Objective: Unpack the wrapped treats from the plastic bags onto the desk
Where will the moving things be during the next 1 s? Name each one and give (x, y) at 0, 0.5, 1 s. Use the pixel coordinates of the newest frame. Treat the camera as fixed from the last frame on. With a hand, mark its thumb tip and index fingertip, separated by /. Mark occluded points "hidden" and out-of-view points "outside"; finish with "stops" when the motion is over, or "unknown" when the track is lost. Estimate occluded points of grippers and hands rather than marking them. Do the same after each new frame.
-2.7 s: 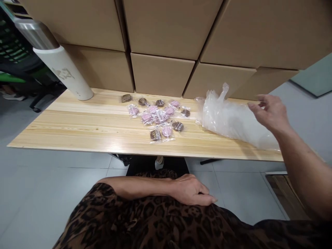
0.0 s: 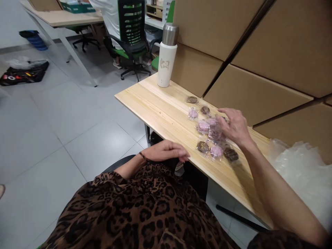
wrapped pink treat: (203, 127) (204, 128) (191, 123)
wrapped pinkish patterned treat: (215, 135) (216, 136) (203, 129)
left hand: (186, 154)/(190, 160) (187, 103)/(189, 98) (198, 90)/(200, 95)
right hand: (216, 116)/(215, 112) (204, 120)/(202, 121) (216, 139)/(212, 131)

